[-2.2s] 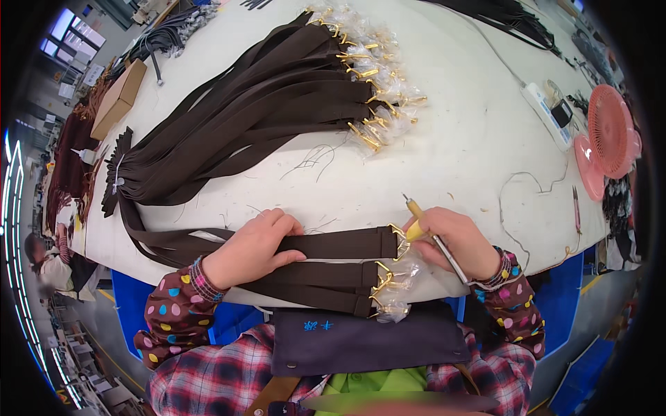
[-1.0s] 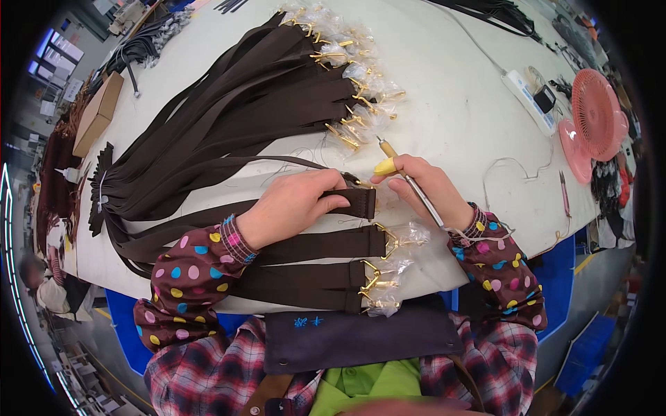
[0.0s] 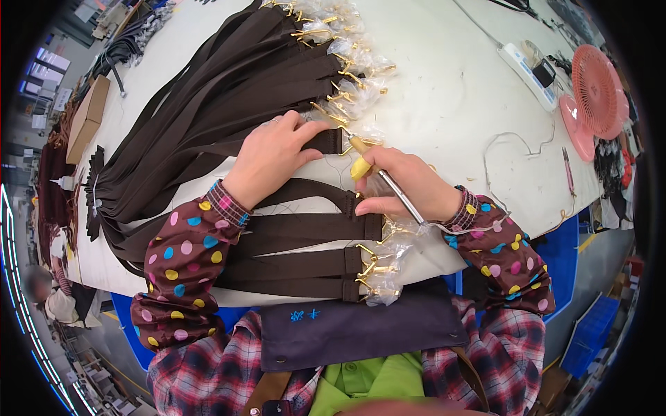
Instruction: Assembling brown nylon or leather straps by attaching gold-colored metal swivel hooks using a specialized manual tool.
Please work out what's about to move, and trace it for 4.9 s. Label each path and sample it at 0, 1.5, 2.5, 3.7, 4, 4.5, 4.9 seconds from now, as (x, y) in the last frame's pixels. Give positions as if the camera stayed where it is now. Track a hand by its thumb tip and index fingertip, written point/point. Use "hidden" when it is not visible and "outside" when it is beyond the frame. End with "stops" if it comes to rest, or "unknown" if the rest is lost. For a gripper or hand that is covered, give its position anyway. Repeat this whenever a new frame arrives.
corded metal heating pen tool: (387, 179) (434, 142) (412, 146) (410, 147) (408, 148) (415, 145) (410, 137)
brown strap with gold hook: (300, 188) (325, 179) (330, 175) (329, 171) (330, 173) (334, 177) (335, 178)
brown strap with gold hook: (281, 144) (282, 126) stops
left hand: (313, 151)/(320, 128) (354, 185)/(360, 170) (353, 175)/(344, 168) (342, 184)/(339, 172) (343, 179)/(338, 169) (344, 167)/(338, 160) (343, 157)/(334, 153)
right hand: (358, 213)/(360, 180) (400, 142)/(395, 124) (367, 164)/(386, 157) (365, 166)/(383, 156) (364, 168)/(382, 157) (364, 163)/(383, 153) (366, 150)/(382, 141)

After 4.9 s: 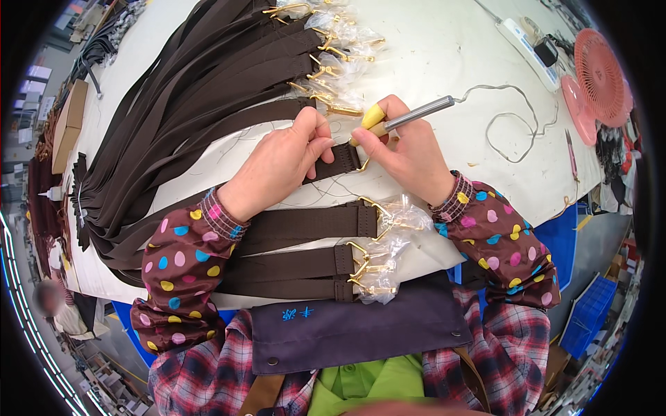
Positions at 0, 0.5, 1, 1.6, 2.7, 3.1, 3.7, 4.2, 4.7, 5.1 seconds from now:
corded metal heating pen tool: (404, 119) (402, 119) (400, 118) (402, 117) (397, 119) (414, 114) (427, 119) (422, 131) (408, 132) (405, 134)
brown strap with gold hook: (321, 167) (319, 168) (317, 169) (316, 169) (320, 166) (298, 167) (298, 167) (311, 166) stops
left hand: (328, 143)/(319, 139) (329, 142)/(320, 138) (326, 153)/(319, 141) (331, 145)/(324, 137) (328, 134)/(320, 138) (295, 137)/(289, 126) (281, 165)/(273, 147) (314, 180)/(312, 162) (328, 170)/(324, 160) (326, 168)/(322, 161)
right hand: (355, 135)/(372, 123) (352, 136)/(373, 123) (349, 135)/(368, 124) (351, 132)/(367, 125) (350, 134)/(367, 124) (361, 126)/(378, 116) (375, 124)/(386, 113) (372, 138)/(386, 127) (356, 153)/(371, 138) (356, 156)/(372, 141)

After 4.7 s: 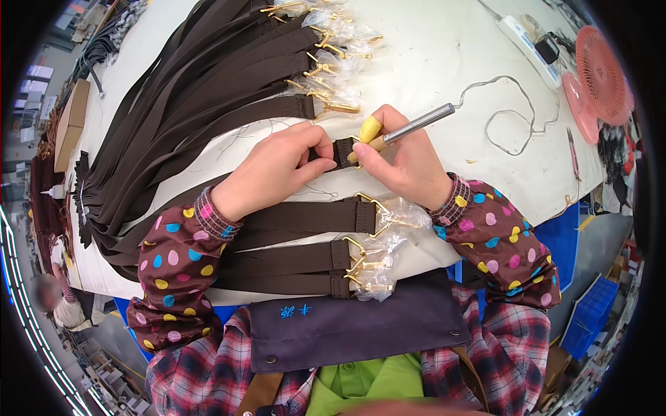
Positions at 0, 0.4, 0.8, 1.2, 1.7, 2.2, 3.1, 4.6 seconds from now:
left hand: (326, 167)/(323, 157) (325, 165)/(320, 158) (323, 162)/(319, 156) (331, 162)/(335, 149) (340, 157)/(336, 149) (341, 152)/(334, 145) (335, 137)/(326, 134) (334, 125)/(328, 129)
right hand: (354, 150)/(369, 135) (353, 153)/(370, 138) (352, 153)/(369, 138) (361, 146)/(376, 134) (361, 148)/(374, 136) (359, 147)/(374, 137) (352, 136)/(369, 125) (359, 130)/(373, 125)

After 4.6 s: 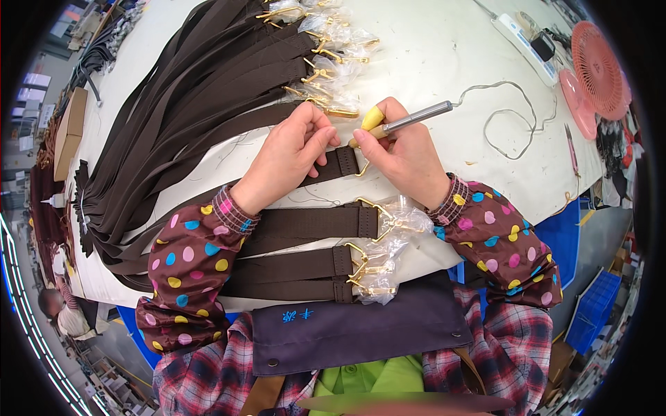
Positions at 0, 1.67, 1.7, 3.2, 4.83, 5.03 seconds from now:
corded metal heating pen tool: (404, 122) (398, 161) (398, 160) (382, 153) (384, 122) (385, 122)
brown strap with gold hook: (317, 170) (296, 230) stops
brown strap with gold hook: (257, 118) (257, 118) (257, 118) (302, 162) stops
left hand: (331, 130)/(325, 134) (310, 154)/(302, 138) (315, 158)/(308, 139) (313, 160)/(311, 147) (322, 166)/(310, 159) (322, 166)/(310, 159)
right hand: (356, 135)/(370, 129) (383, 166)/(375, 152) (383, 165)/(376, 152) (361, 152)/(357, 138) (336, 149)/(359, 136) (336, 150)/(358, 137)

